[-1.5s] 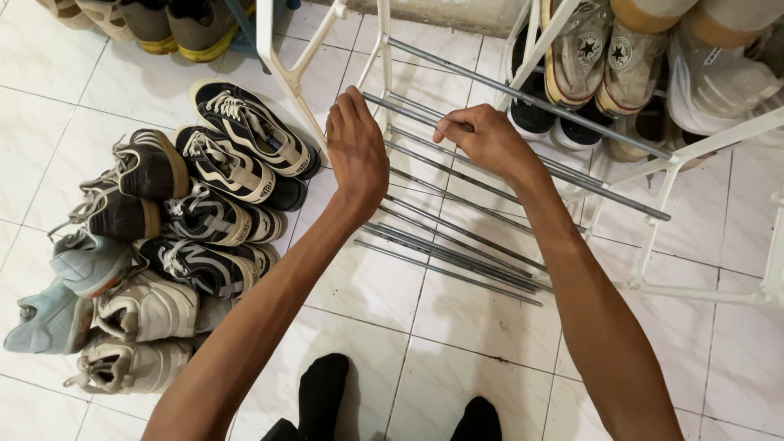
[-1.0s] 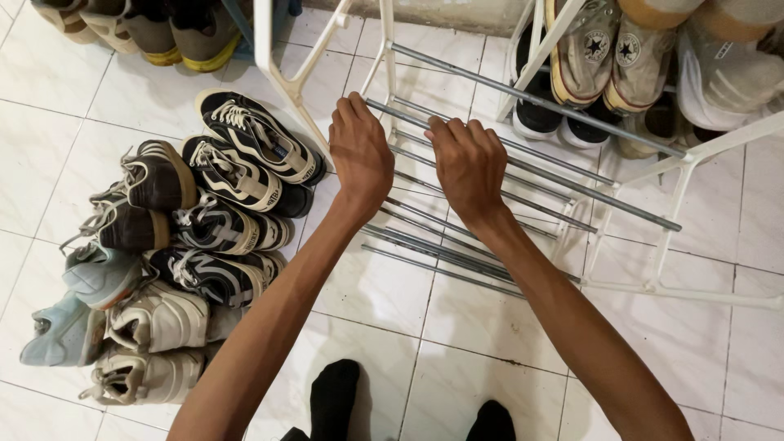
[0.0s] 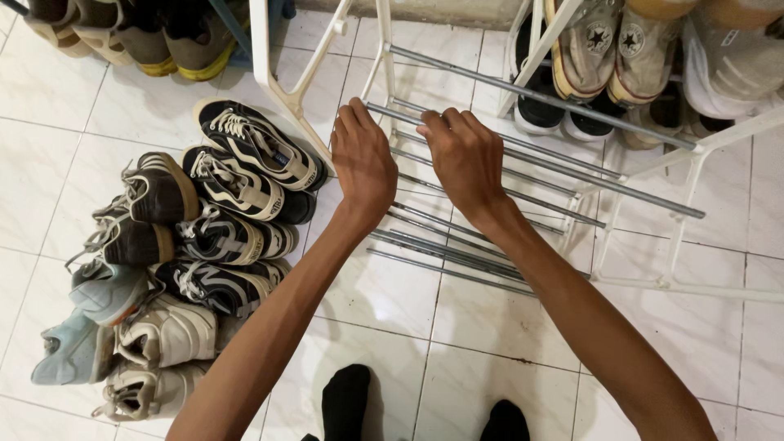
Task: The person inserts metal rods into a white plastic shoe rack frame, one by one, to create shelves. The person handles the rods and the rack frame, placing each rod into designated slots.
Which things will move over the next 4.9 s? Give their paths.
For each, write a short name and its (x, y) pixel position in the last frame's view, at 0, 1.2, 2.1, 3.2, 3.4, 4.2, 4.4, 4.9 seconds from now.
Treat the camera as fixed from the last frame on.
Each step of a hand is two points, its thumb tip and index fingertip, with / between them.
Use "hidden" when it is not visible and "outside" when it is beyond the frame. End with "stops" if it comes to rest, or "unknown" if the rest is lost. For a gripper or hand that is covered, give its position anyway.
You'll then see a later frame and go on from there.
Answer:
gray metal rod: (535, 159) (513, 158) (508, 122) (492, 124) (492, 125) stops
left hand: (370, 144)/(364, 113) (396, 138)/(371, 88) (597, 159)/(605, 142) (611, 160)/(615, 149) (612, 160)/(614, 149) (610, 158)/(615, 149) (612, 161)/(615, 149) (609, 163)/(610, 154)
right hand: (417, 130)/(426, 121) (427, 123)/(441, 126) (638, 179)/(666, 148) (633, 228)/(674, 183) (629, 223)/(675, 182) (629, 223)/(675, 181) (633, 226)/(677, 181) (628, 219)/(675, 180)

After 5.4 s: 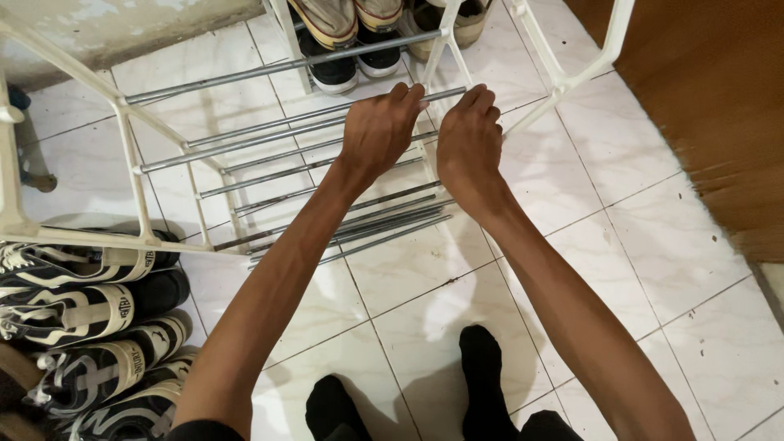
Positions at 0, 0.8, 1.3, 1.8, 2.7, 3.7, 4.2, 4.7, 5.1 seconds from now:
gray metal rod: (304, 130) (296, 130) (293, 130) (296, 131) (262, 185) stops
gray metal rod: hidden hidden hidden hidden hidden (366, 257) (364, 256) (392, 247) (354, 236)
left hand: (426, 106)/(416, 99) (425, 106)/(413, 100) (431, 109)/(413, 106) (436, 104)/(413, 108) (362, 224)/(356, 212) (368, 259)/(375, 249) (364, 254)/(366, 247) (395, 249)/(395, 246) (355, 246)/(360, 235)
right hand: (454, 135)/(480, 98) (465, 139)/(466, 116) (460, 140)/(463, 115) (460, 141)/(468, 104) (414, 217)/(407, 204) (432, 233)/(436, 230) (437, 241)/(442, 237) (412, 250)/(411, 225) (368, 242)/(375, 230)

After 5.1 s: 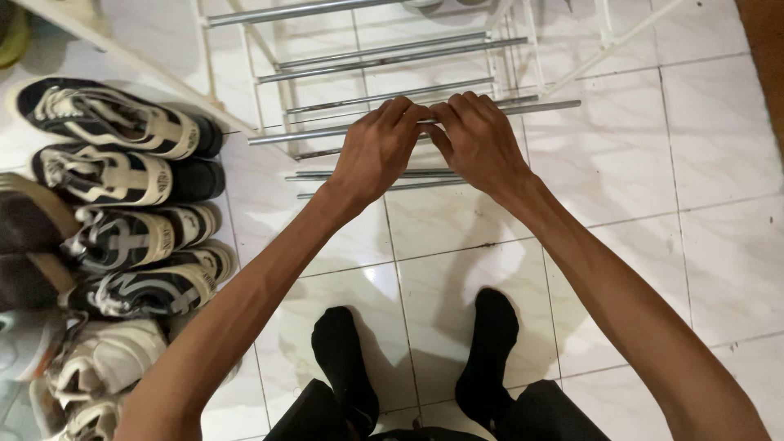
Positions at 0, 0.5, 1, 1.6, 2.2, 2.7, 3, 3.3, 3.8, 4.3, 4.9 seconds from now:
gray metal rod: (414, 123) (403, 89) (407, 88) (400, 95) (379, 98) (369, 95) (372, 91) (369, 83) (356, 92) (371, 90) (356, 86)
left hand: (416, 127)/(425, 115) (289, 114)/(286, 104) (204, 126)/(166, 99) (198, 114)/(168, 97) (167, 110)/(142, 89) (154, 112)/(130, 91) (152, 110)/(129, 88) (148, 112)/(123, 90) (145, 113)/(121, 95) (153, 116)/(131, 100) (155, 117)/(135, 100)
right hand: (428, 130)/(438, 118) (383, 96)/(412, 87) (389, 98)/(410, 90) (381, 104)/(403, 96) (354, 110)/(375, 102) (335, 101)/(350, 101) (344, 97)/(354, 106) (339, 93)/(356, 92) (308, 103)/(300, 88) (325, 103)/(326, 95) (301, 92)/(304, 102)

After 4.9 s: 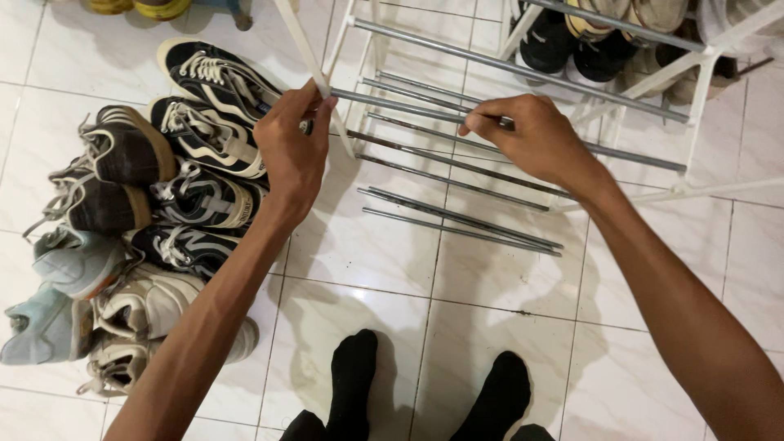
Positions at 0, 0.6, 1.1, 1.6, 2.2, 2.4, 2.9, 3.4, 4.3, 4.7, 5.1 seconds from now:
gray metal rod: (508, 130) (532, 113) (607, 88) (611, 86) (623, 97) (625, 96) (630, 89) (614, 90) (619, 88) (620, 93) (593, 97)
left hand: (330, 98)/(323, 79) (446, 115)/(439, 116) (596, 126)/(603, 117) (637, 144)/(656, 130) (626, 144)/(680, 134) (630, 143)/(680, 132) (644, 142)/(667, 137) (651, 142)/(664, 135) (649, 146)/(638, 141) (659, 138)/(637, 140) (651, 143)/(632, 134)
right hand: (467, 120)/(460, 128) (481, 103)/(486, 106) (606, 132)/(611, 124) (635, 165)/(671, 157) (650, 157)/(657, 145) (651, 151)/(659, 140) (649, 149)/(659, 134) (651, 144)/(656, 136) (658, 148)/(665, 145) (662, 141)/(667, 147) (653, 143)/(656, 146)

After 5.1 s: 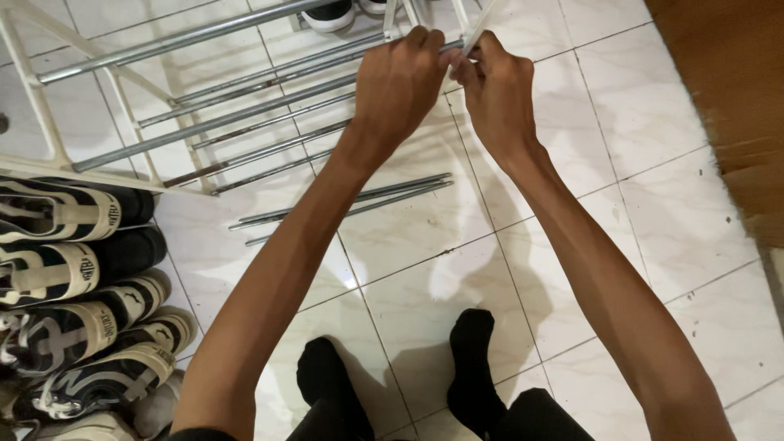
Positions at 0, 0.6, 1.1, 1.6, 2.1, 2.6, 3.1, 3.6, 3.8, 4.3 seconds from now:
white plastic shoe rack frame: (263, 80) (263, 80) (263, 80) (263, 80) (263, 80) (263, 80) (263, 80) (289, 42) (295, 40) (306, 82)
gray metal rod: (230, 26) (230, 26) (230, 26) (230, 26) (230, 26) (230, 26) (230, 26) outside outside (310, 43)
gray metal rod: (268, 105) (287, 115) stops
gray metal rod: hidden hidden (354, 187) (354, 187) (379, 167) (331, 101) (293, 1) outside outside (310, 27)
left hand: (455, 56)/(435, 54) (406, 148)/(414, 128) (361, 182)/(362, 180) (365, 183)/(370, 175) (396, 166)/(390, 156) (370, 116)/(361, 106) (233, 71)/(203, 16) (162, 45)/(175, 3) (164, 56)/(177, 7) (172, 97)/(186, 44)
right hand: (457, 56)/(462, 57) (445, 118)/(457, 113) (443, 163)/(447, 158) (436, 160)/(441, 153) (411, 161)/(413, 142) (382, 114)/(403, 106) (339, 31)/(353, 17) outside outside (334, 45)/(358, 43)

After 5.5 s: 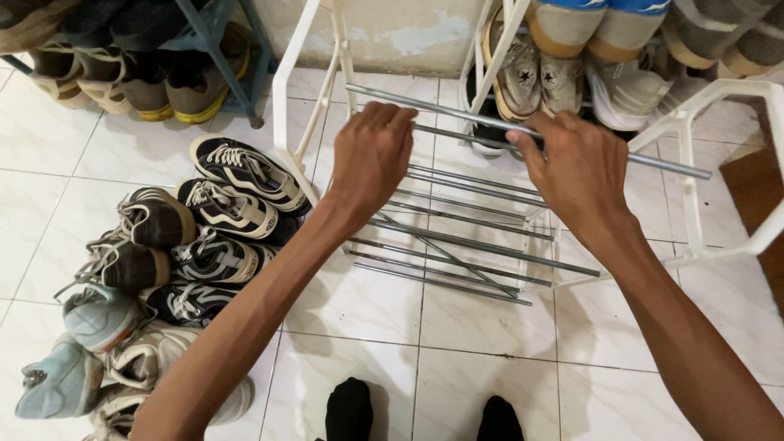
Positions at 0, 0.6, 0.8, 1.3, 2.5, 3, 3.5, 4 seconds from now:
gray metal rod: (528, 131) (529, 111) (528, 113) (516, 91) (530, 109) (538, 113) (527, 111) (528, 120)
left hand: (407, 128)/(411, 116) (363, 99)/(329, 50) (351, 101)/(327, 47) (344, 99)/(316, 56) (352, 117)/(323, 61) (356, 116)/(330, 62) (360, 112)/(325, 63) (345, 117)/(326, 62)
right hand: (511, 138)/(528, 123) (513, 113)/(533, 112) (510, 114)/(532, 115) (507, 91)/(515, 92) (392, 78)/(406, 71) (395, 70)/(412, 91) (381, 75)/(389, 72) (382, 75)/(388, 79)

